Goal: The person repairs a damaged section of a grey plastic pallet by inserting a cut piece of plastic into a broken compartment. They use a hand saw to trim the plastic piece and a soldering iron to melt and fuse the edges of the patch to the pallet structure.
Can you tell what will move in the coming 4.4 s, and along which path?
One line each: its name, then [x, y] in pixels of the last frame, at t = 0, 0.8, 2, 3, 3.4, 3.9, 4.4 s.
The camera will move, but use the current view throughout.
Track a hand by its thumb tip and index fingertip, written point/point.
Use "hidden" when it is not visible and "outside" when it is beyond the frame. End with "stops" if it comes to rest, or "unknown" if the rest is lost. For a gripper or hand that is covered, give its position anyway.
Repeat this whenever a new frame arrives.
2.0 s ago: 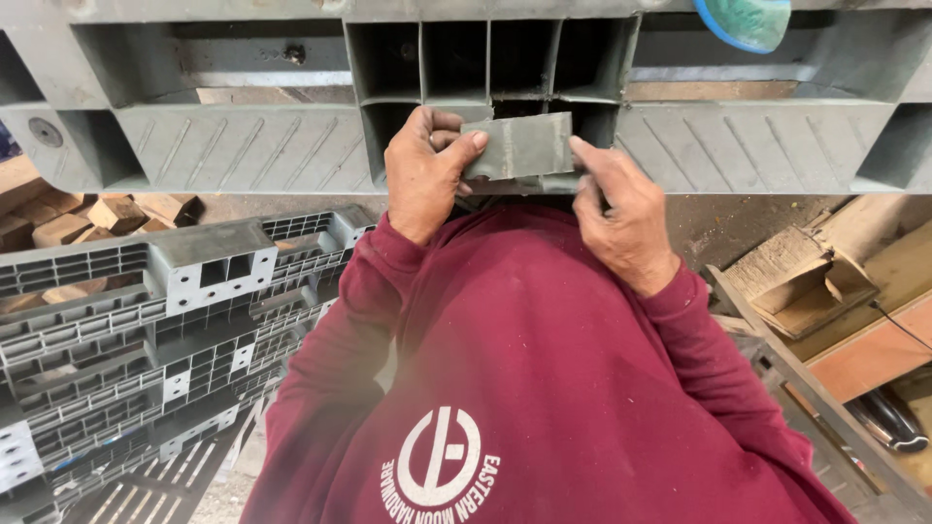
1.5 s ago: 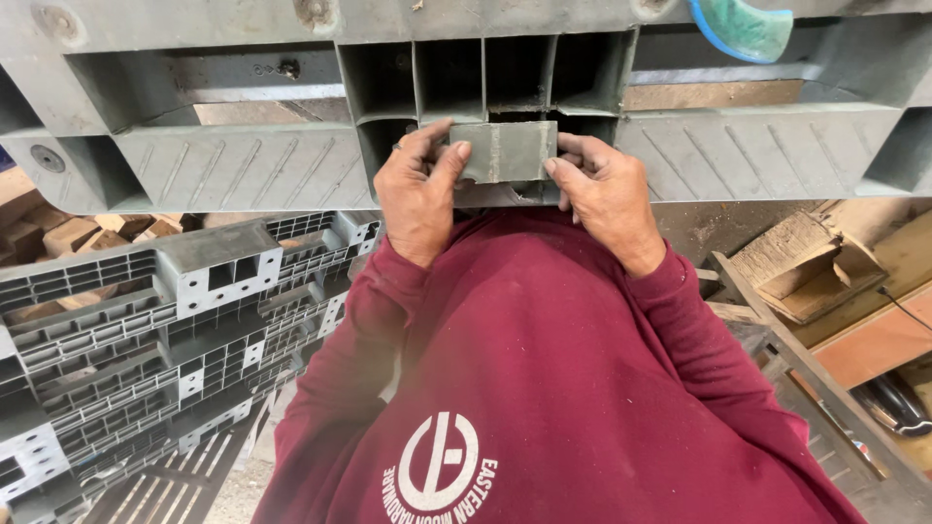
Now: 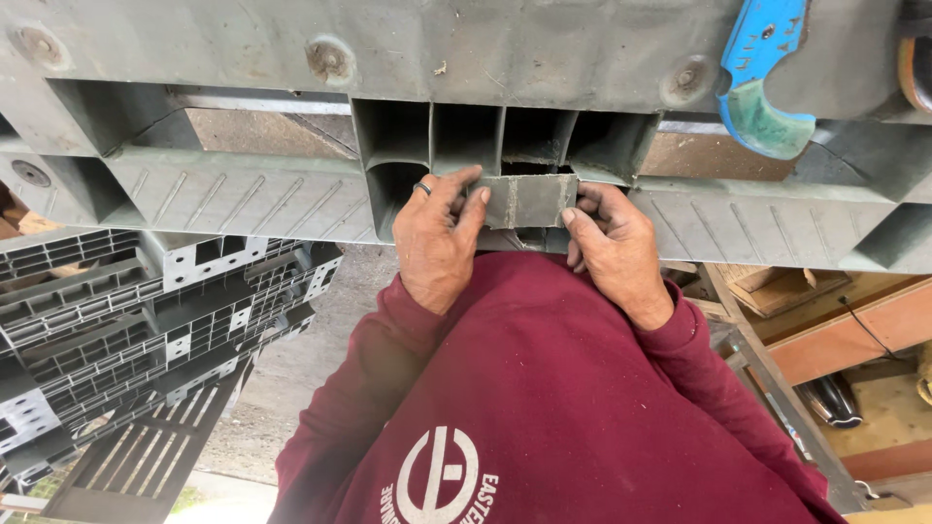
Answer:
grey plastic patch piece: [524, 201] [524, 204] [526, 202] [555, 197] [541, 172] [537, 152] [556, 144]
small blue-handled saw: [766, 51] [766, 51] [766, 51] [766, 51] [752, 66] [570, 188] [579, 176]
left hand: [485, 193]/[476, 165] [483, 190]/[469, 180] [492, 179]/[471, 183] [509, 174]/[500, 186] [499, 155]/[491, 165] [483, 136]/[481, 150] [494, 126]/[490, 134]
right hand: [568, 214]/[567, 189] [570, 215]/[567, 193] [569, 213]/[568, 191] [641, 191]/[655, 157] [720, 197]/[769, 161] [586, 308]/[603, 270] [592, 304]/[612, 264]

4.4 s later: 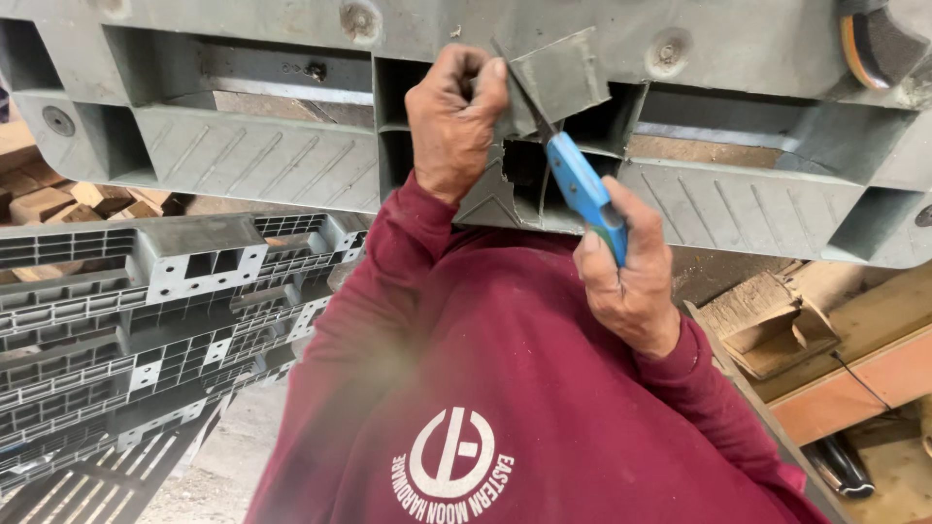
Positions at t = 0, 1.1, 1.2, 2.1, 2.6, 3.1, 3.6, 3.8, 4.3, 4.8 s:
grey plastic patch piece: [553, 82] [521, 102] [532, 63] [525, 52] [543, 159] [712, 157] [713, 186] [699, 173] [750, 184] [783, 193]
small blue-handled saw: [571, 167] [555, 84] [655, 73] outside outside outside outside outside outside hidden
long orange-handled saw: [880, 41] [880, 41] [880, 41] [880, 41] [880, 41] [880, 41] [880, 41] [880, 41] outside outside
left hand: [499, 62]/[494, 74] [489, 82]/[487, 83] [477, 77]/[477, 71] [517, 97]/[447, 55] [517, 155]/[512, 147] [690, 171]/[653, 160] [713, 214]/[703, 199] [709, 211]/[709, 191] [763, 217]/[760, 199] [796, 220]/[800, 205]
right hand: [589, 230]/[608, 179] [577, 144]/[597, 81] [649, 144]/[692, 77] [636, 78]/[662, 11] [580, 142]/[597, 86] [738, 167]/[741, 149] [857, 104]/[843, 87] [839, 71]/[866, 3] outside outside

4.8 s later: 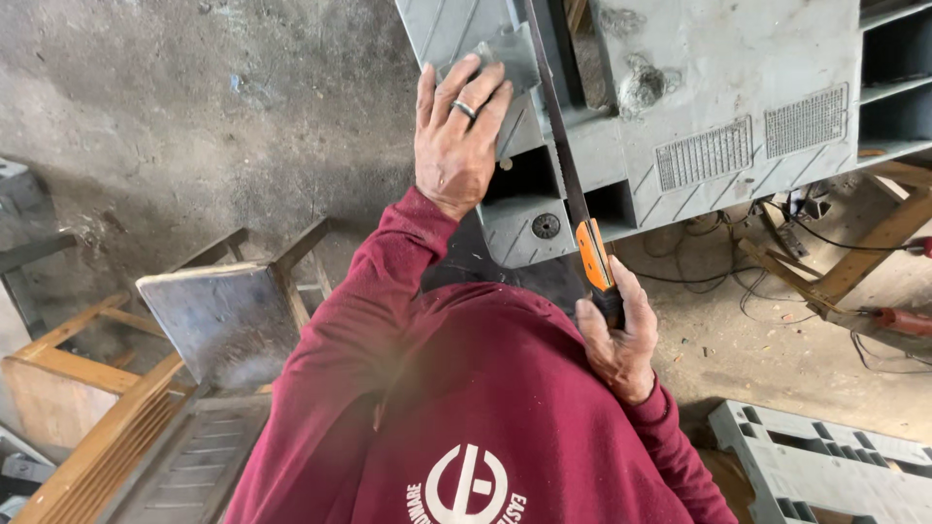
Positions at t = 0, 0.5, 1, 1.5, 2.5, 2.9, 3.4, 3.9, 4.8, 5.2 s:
grey plastic patch piece: [508, 61] [519, 78] [518, 81] [540, 94] [532, 72] stops
long orange-handled saw: [577, 204] [580, 225] [578, 229] [587, 224] [566, 179] [564, 158] [570, 144] [576, 149] [545, 100] [589, 168]
left hand: [489, 116]/[506, 84] [493, 117]/[518, 84] [498, 126]/[522, 94] [516, 105]/[530, 78] [513, 96]/[514, 43] [524, 128]/[518, 44] [522, 124]/[516, 39] [527, 120]/[517, 44] [518, 125]/[509, 52] [516, 121]/[509, 45]
right hand: [588, 299]/[617, 259] [598, 323]/[618, 283] [601, 328]/[618, 286] [609, 330]/[631, 284] [593, 293]/[618, 237] [599, 285]/[620, 220] [616, 267]/[632, 200] [628, 282]/[642, 215] [567, 194]/[585, 126] [652, 311]/[658, 243]

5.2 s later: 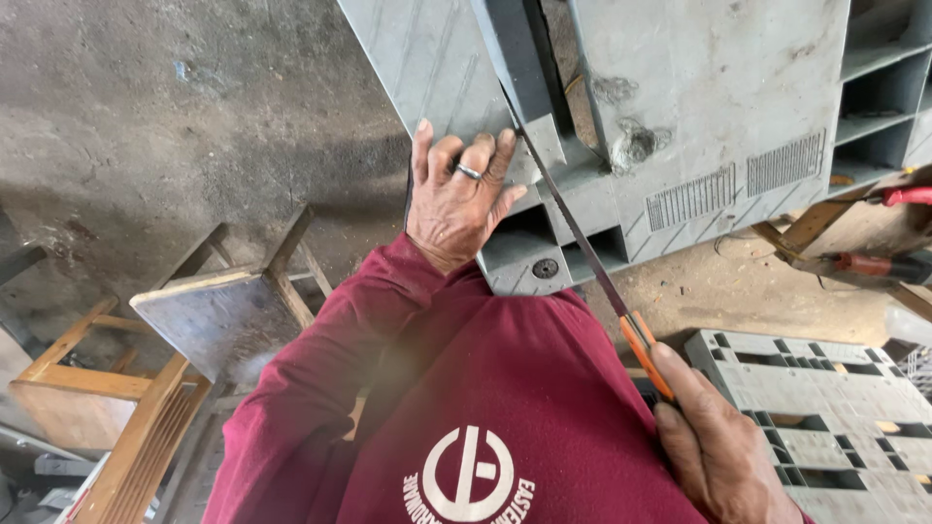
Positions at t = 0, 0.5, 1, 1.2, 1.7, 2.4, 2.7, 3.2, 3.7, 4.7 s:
grey plastic patch piece: [529, 151] [532, 157] [535, 170] [531, 169] [531, 161] [530, 160] [529, 156] [526, 149] [529, 158] [498, 76]
long orange-handled saw: [594, 262] [558, 205] [581, 245] [579, 251] [575, 227] [578, 248] [560, 232] [564, 208] [616, 311] [577, 209]
left hand: [517, 191]/[508, 133] [518, 198]/[510, 140] [525, 207]/[516, 148] [521, 206]/[511, 150] [518, 207]/[514, 151] [519, 206]/[516, 145] [513, 199]/[514, 144] [507, 190]/[519, 138] [519, 204]/[517, 145] [492, 132]/[488, 69]
right hand: [656, 405]/[659, 342] [592, 304]/[602, 248] [634, 371]/[639, 303] [621, 367]/[626, 308] [632, 337]/[630, 282] [627, 350]/[627, 294] [582, 312]/[593, 272] [625, 310]/[619, 263] [678, 435]/[676, 372] [629, 304]/[625, 248]

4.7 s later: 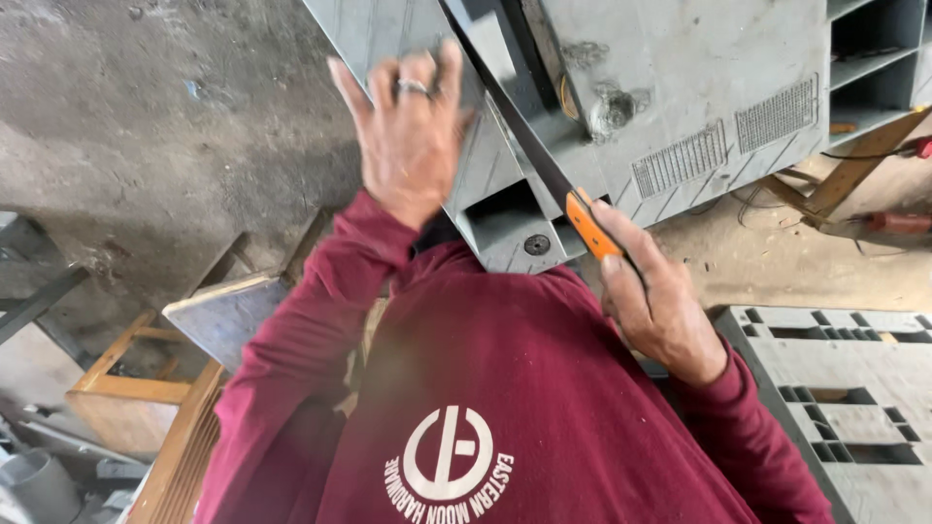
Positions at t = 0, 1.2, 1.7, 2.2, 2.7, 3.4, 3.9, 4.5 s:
grey plastic patch piece: [475, 55] [498, 101] [503, 106] [497, 96] [374, 78] stops
long orange-handled saw: [550, 175] [581, 249] [583, 246] [555, 216] [808, 196] outside stops
small grey plastic offcut: hidden hidden hidden hidden [494, 70] [844, 175] outside outside
left hand: [466, 108]/[450, 42] [522, 71]/[486, 49] [532, 65]/[491, 53] [534, 61]/[487, 55] [489, 35]/[470, 40] [805, 150]/[791, 149] outside outside
right hand: [611, 268]/[603, 211] [659, 379]/[651, 317] [659, 364]/[648, 299] [600, 302]/[591, 242] [798, 331]/[829, 273] [895, 194]/[927, 119] outside outside

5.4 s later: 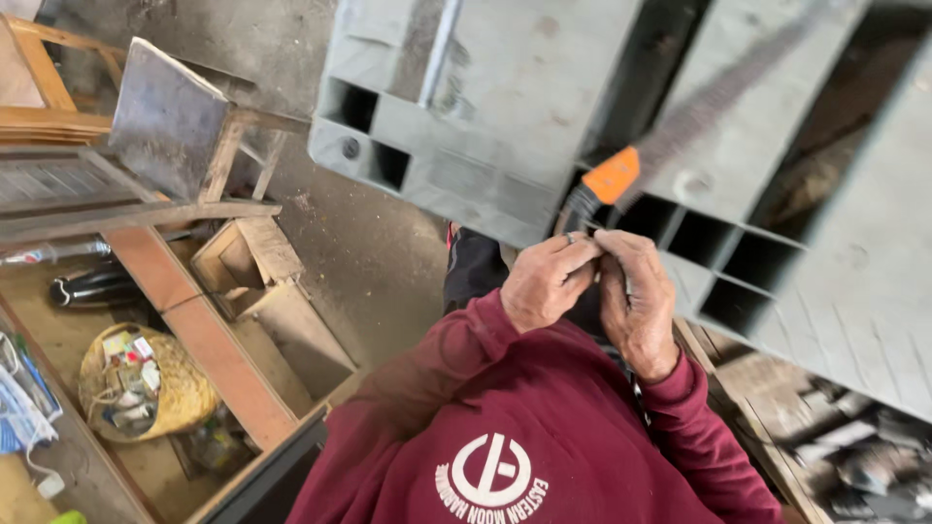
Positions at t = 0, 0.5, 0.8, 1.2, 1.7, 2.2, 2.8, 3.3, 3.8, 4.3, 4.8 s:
grey plastic patch piece: outside outside [420, 46] [424, 43] [372, 22] outside outside outside outside outside outside
left hand: [592, 265]/[602, 249] [387, 52]/[391, 19] [394, 30]/outside [394, 28]/outside outside outside outside outside outside outside outside
right hand: [611, 259]/[605, 239] [419, 84]/[418, 56] [422, 84]/[420, 63] [431, 78]/[428, 61] outside outside outside outside outside outside outside

